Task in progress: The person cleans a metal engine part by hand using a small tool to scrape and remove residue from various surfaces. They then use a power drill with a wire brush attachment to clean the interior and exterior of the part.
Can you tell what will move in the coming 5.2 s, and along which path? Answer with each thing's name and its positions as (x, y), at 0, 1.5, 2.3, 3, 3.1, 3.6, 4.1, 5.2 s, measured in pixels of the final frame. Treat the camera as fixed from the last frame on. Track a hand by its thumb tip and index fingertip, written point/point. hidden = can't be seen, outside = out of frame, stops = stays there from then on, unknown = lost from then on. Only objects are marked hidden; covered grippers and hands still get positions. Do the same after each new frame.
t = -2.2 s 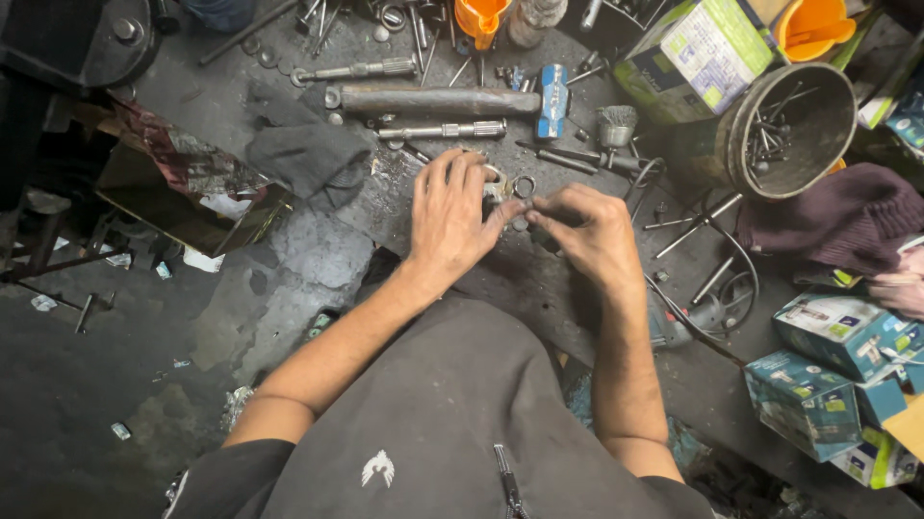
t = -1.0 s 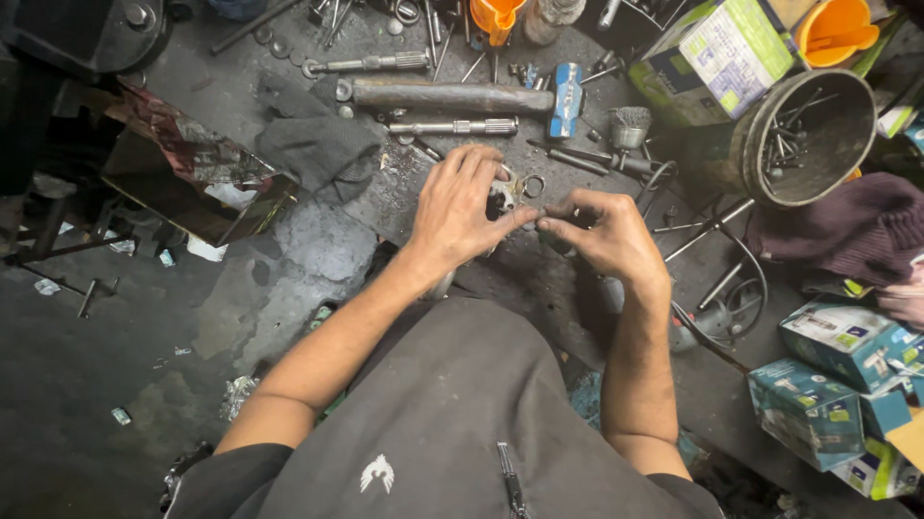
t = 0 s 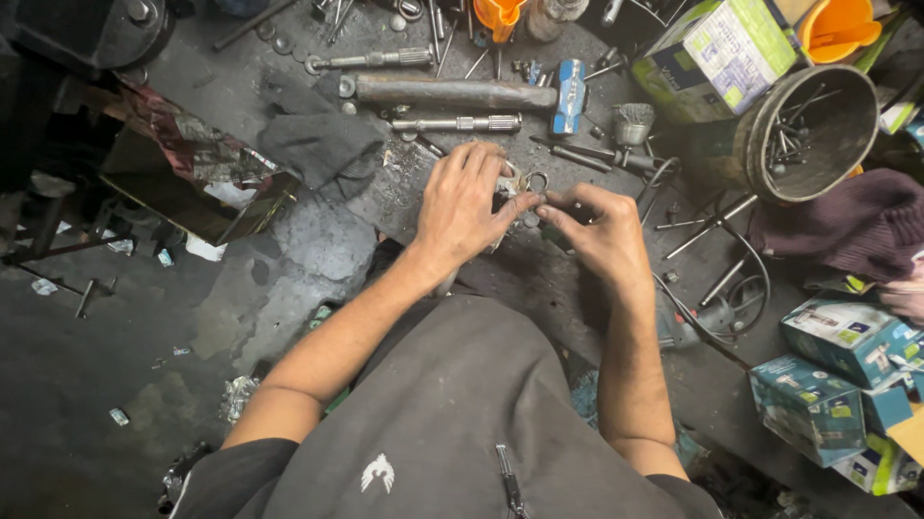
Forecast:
small thin metal scraper: (564, 206) (570, 216) (571, 209) (567, 214) (569, 215) (569, 210) (569, 210) (533, 267)
left hand: (533, 199)/(504, 170) (540, 212)/(504, 169) (537, 200)/(503, 169) (540, 212)/(505, 170) (541, 211)/(505, 171) (541, 210)/(506, 167) (539, 205)/(506, 169) (514, 252)/(496, 173)
right hand: (544, 214)/(555, 199) (552, 223)/(562, 208) (554, 215)/(568, 203) (550, 224)/(560, 211) (552, 223)/(563, 209) (552, 221)/(565, 207) (553, 218)/(569, 209) (518, 267)/(530, 265)

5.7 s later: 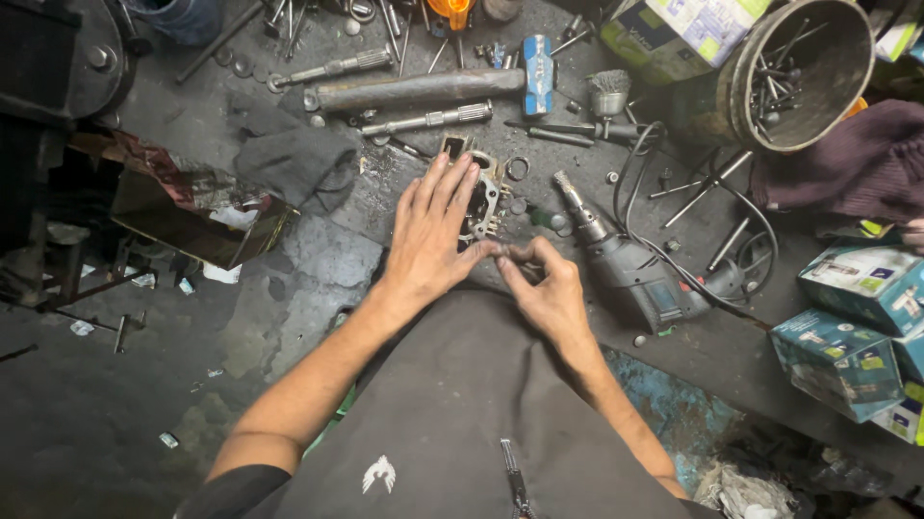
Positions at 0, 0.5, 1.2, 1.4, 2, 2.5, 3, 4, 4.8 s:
small thin metal scraper: (520, 258) (520, 262) (526, 250) (531, 253) (532, 249) (498, 245) (496, 222) (501, 231) (500, 234)
left hand: (497, 248)/(471, 164) (498, 251)/(476, 166) (506, 237)/(468, 160) (507, 243)/(477, 165) (504, 236)/(485, 162) (479, 253)/(410, 174) (470, 229)/(421, 172) (475, 235)/(429, 183) (473, 227)/(426, 185)
right hand: (502, 259)/(515, 256) (505, 262)/(521, 259) (513, 256)/(527, 253) (514, 257)/(527, 250) (512, 249)/(528, 239) (489, 256)/(499, 234) (481, 236)/(488, 217) (484, 241)/(490, 227) (479, 235)/(487, 222)

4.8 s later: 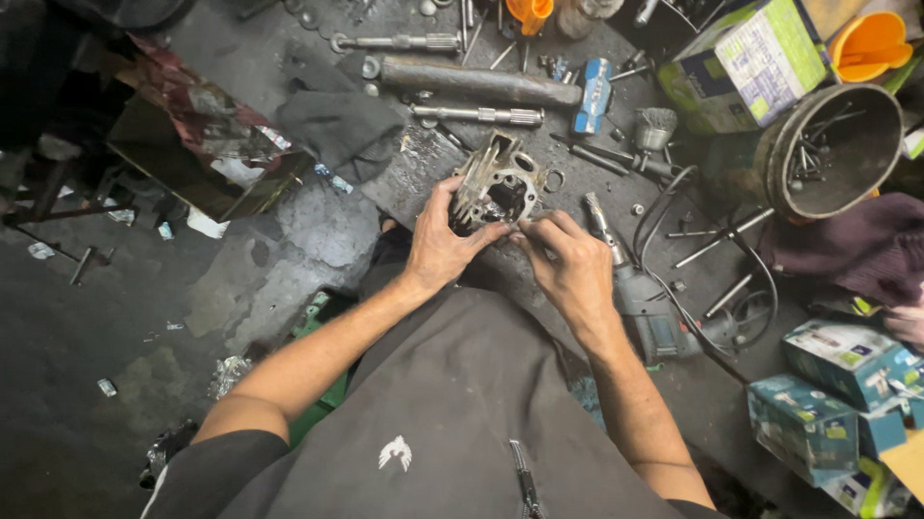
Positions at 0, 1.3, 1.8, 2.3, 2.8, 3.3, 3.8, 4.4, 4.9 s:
small thin metal scraper: (534, 241) (533, 233) (535, 233) (532, 224) (528, 226) (528, 217) stops
left hand: (505, 229)/(468, 179) (501, 217)/(468, 178) (508, 222)/(470, 170) (513, 203)/(495, 135) (512, 203)/(489, 134) (518, 198)/(492, 128) (513, 199)/(503, 138) (512, 202)/(501, 125) (516, 198)/(500, 138)
right hand: (513, 238)/(524, 226) (513, 232)/(528, 226) (518, 238)/(531, 229) (515, 218)/(530, 216) stops

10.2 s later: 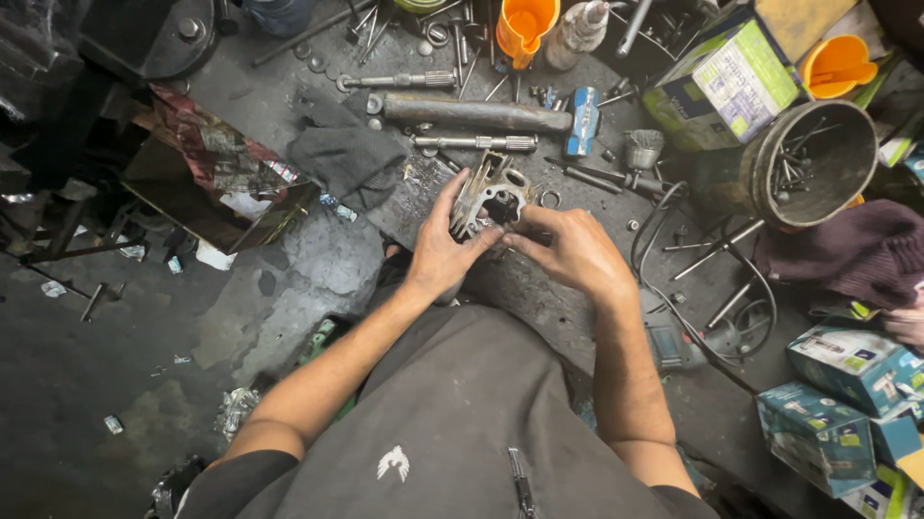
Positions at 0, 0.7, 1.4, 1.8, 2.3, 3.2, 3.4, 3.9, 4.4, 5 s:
small thin metal scraper: (525, 232) (523, 225) (520, 225) (523, 231) (522, 232) (525, 233) (531, 241) (604, 232) (620, 251) (618, 243)
left hand: (501, 231)/(464, 171) (498, 218)/(465, 166) (496, 219)/(461, 166) (499, 225)/(464, 166) (502, 228)/(464, 166) (501, 228)/(461, 170) (506, 237)/(460, 171) (490, 254)/(439, 172) (464, 248)/(429, 159) (488, 262)/(449, 150)
right hand: (507, 243)/(515, 222) (505, 231)/(511, 207) (503, 232)/(514, 214) (503, 238)/(517, 224) (507, 240)/(521, 230) (505, 238)/(516, 228) (516, 247)/(526, 237) (587, 229)/(596, 229) (605, 249)/(606, 252) (603, 245)/(607, 247)

